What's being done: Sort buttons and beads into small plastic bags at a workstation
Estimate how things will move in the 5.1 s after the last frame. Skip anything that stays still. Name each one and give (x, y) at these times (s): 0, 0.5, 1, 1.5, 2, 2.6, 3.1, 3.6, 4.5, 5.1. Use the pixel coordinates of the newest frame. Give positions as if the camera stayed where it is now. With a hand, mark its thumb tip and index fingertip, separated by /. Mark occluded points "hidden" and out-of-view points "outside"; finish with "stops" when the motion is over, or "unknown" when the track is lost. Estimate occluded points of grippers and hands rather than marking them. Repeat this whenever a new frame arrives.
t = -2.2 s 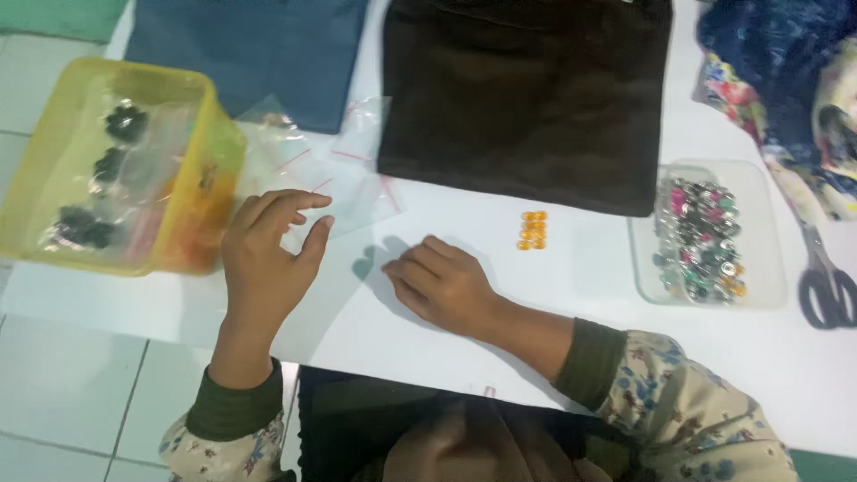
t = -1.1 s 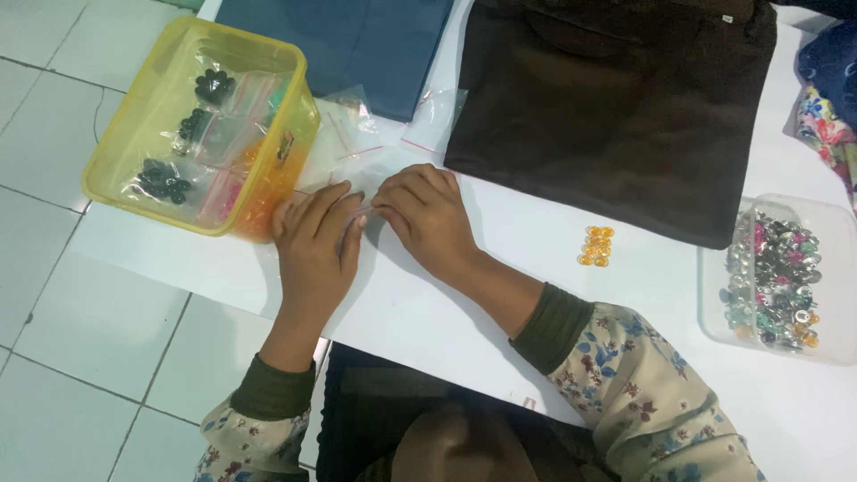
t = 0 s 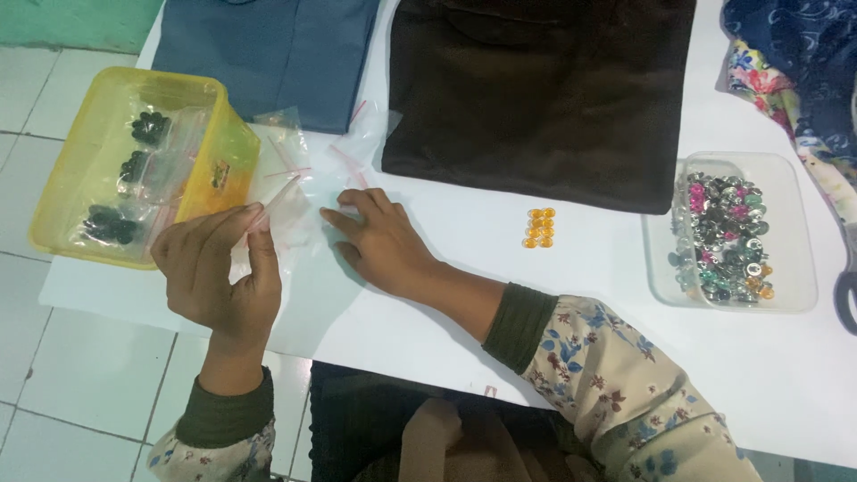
small clear zip bag with red seal: (284, 214) (327, 191) (459, 159) (507, 204) (514, 206) (511, 213) (509, 216) (502, 222) (508, 212) (510, 216)
left hand: (261, 212)/(255, 212) (293, 185)/(296, 174) (439, 145)/(442, 145) (508, 188)/(508, 181) (510, 202)/(503, 202) (518, 215)/(495, 208) (514, 235)/(525, 190) (508, 250)/(518, 193) (516, 241)/(519, 190) (518, 244)/(520, 199)
right hand: (346, 244)/(330, 217) (356, 277)/(370, 208) (477, 212)/(499, 183) (514, 191)/(510, 190) (523, 204)/(535, 173) (519, 208)/(522, 204) (516, 224)/(517, 227) (513, 227)/(506, 230) (559, 196)/(557, 196) (538, 239)/(537, 235)

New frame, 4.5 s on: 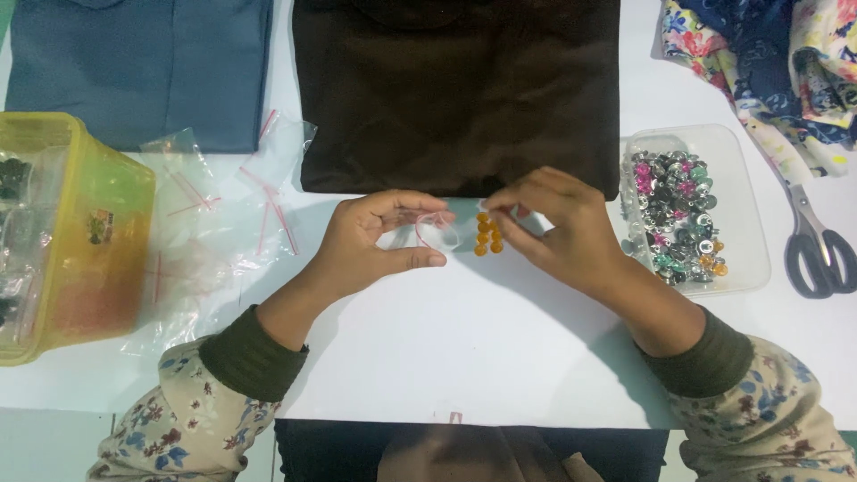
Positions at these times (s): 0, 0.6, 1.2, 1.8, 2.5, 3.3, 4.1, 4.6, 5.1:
small clear zip bag with red seal: (435, 233) (439, 236) (451, 246) (435, 229) (452, 238) (426, 218) (455, 244) (426, 209) (429, 213)
orange button: (497, 246) hidden hidden hidden hidden (495, 247) (468, 249) hidden hidden
left hand: (448, 266)/(444, 206) (451, 268)/(448, 216) (460, 276)/(458, 223) (453, 258)/(444, 206) (463, 267)/(458, 209) (434, 225)/(431, 178) (472, 273)/(464, 209) (442, 230)/(423, 171) (448, 235)/(429, 174)
right hand: (489, 209)/(487, 210) (476, 253)/(474, 249) (475, 248)/(469, 247) (481, 237)/(476, 233) (485, 236)/(488, 228) (504, 249)/(500, 242) (470, 249)/(468, 232) (502, 228)/(500, 218) (502, 234)/(498, 218)

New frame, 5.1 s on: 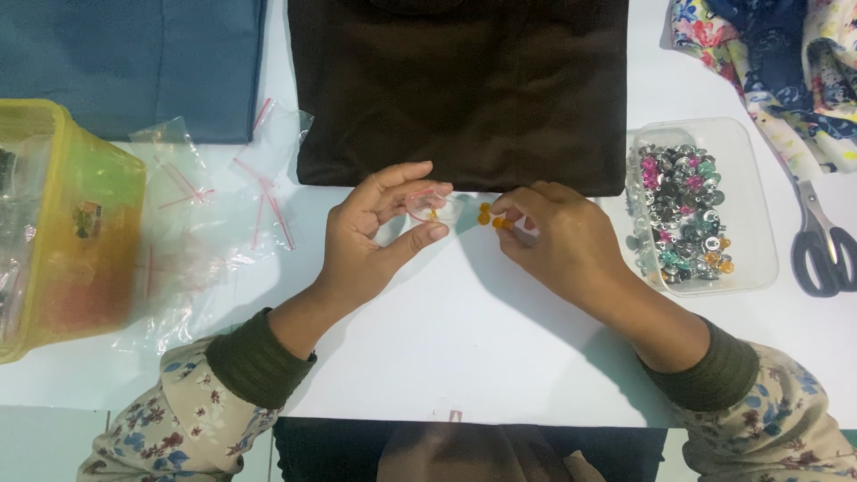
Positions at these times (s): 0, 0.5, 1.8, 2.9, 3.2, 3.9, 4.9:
small clear zip bag with red seal: (430, 208) (459, 240) (437, 216) (427, 213) (431, 214) (444, 226) (446, 237)
orange button: (498, 222) (456, 241) hidden hidden hidden hidden hidden
orange button: (485, 208) (485, 208) (485, 208) (485, 208) (485, 208) (485, 208) (466, 235)
left hand: (449, 230)/(430, 167) (476, 266)/(468, 200) (453, 238)/(432, 171) (431, 213)/(428, 163) (438, 221)/(429, 165) (452, 235)/(447, 177) (459, 240)/(461, 186)
right hand: (504, 229)/(500, 213) (474, 250)/(478, 239) (492, 212)/(482, 214) (501, 228)/(499, 221) (498, 224)/(497, 218) (498, 202)/(494, 195) (467, 244)/(463, 219)

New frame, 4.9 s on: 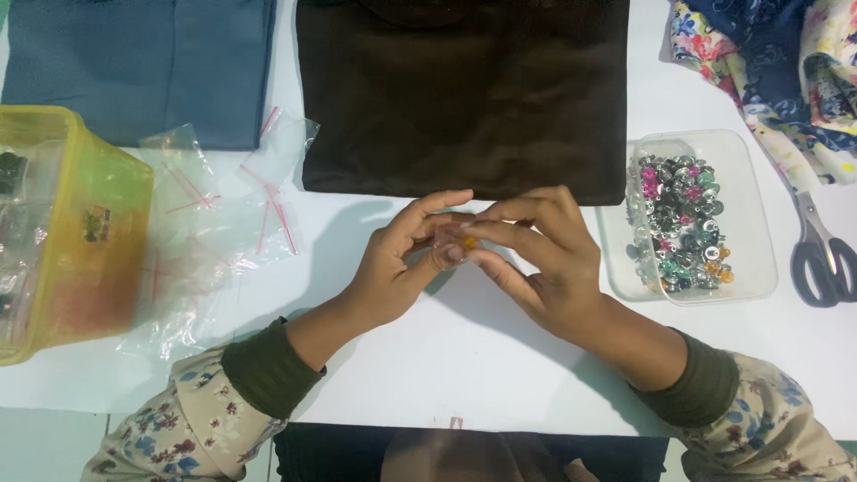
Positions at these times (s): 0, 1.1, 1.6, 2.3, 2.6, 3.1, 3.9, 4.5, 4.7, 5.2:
small clear zip bag with red seal: (450, 244) (361, 180) (390, 184) (406, 203) (410, 205) (437, 224) (455, 217) (457, 208) (454, 234) (442, 246)
orange button: hidden (492, 219) (492, 219) (498, 219) (499, 219) (454, 209) hidden hidden hidden hidden
left hand: (462, 247)/(465, 194) (350, 171)/(324, 137) (406, 195)/(361, 139) (418, 210)/(394, 152) (417, 208)/(395, 151) (442, 233)/(429, 171) (454, 251)/(443, 175) (450, 237)/(451, 198) (445, 237)/(447, 210) (430, 228)/(434, 229)
right hand: (470, 251)/(467, 226) (391, 226)/(380, 214) (442, 188)/(429, 175) (496, 217)/(491, 205) (506, 218)/(496, 220) (456, 211)/(442, 197) (463, 222)/(467, 211) (472, 196)/(482, 192) (461, 226)/(463, 220) (448, 232)/(445, 223)

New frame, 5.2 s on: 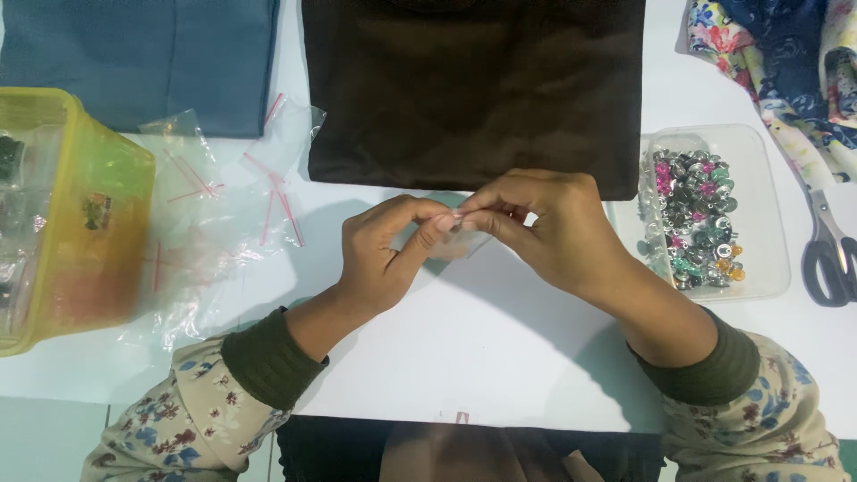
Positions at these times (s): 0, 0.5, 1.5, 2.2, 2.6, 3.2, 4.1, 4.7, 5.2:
small clear zip bag with red seal: (458, 237) (431, 233) outside outside (34, 232) outside hidden hidden hidden
left hand: (445, 218)/(448, 220) (406, 192)/(419, 189) outside outside (10, 263)/(23, 262) outside (687, 246)/(700, 230) (680, 255)/(682, 245) (698, 198)/(707, 197)
right hand: (464, 223)/(460, 214) (445, 220)/(445, 198) (33, 231)/(29, 168) (26, 224)/(19, 221) (83, 220)/(93, 223) (14, 232)/(2, 224) (740, 213)/(738, 193) (728, 252)/(732, 252) (781, 208)/(774, 193)

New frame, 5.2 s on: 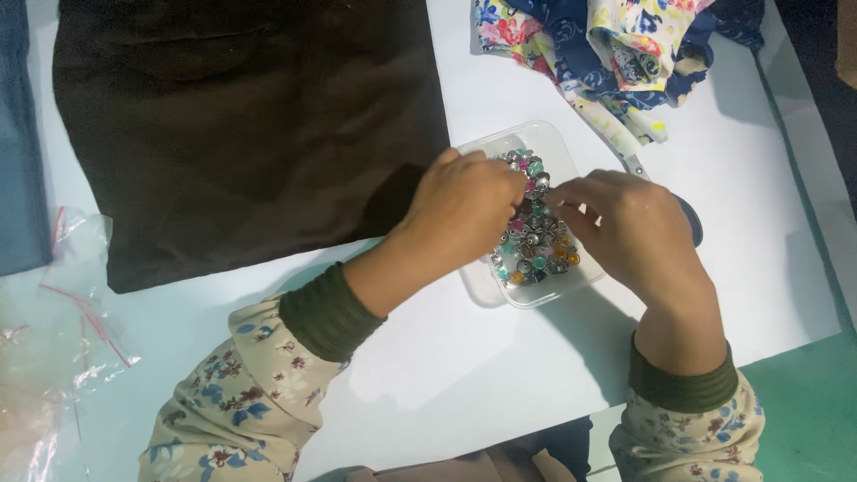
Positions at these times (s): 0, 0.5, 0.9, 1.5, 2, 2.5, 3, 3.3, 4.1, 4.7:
pink button: hidden hidden hidden hidden hidden (431, 232) (351, 266) stops
pink button: hidden hidden hidden hidden hidden (496, 215) (371, 264) stops
left hand: (504, 209)/(511, 206) (487, 200)/(495, 194) (489, 197)/(499, 199) (498, 200)/(507, 197) (507, 197)/(509, 190) (426, 245)/(425, 232) (342, 282)/(341, 268) (346, 286)/(344, 261) (490, 203)/(495, 200) (496, 200)/(503, 195)
right hand: (563, 209)/(555, 196) (536, 193)/(532, 183) (535, 202)/(529, 192) (535, 205)/(530, 196) (532, 206)/(534, 194) (487, 219)/(493, 209) (364, 273)/(357, 268) (370, 273)/(364, 266) (543, 218)/(538, 206) (533, 212)/(534, 201)

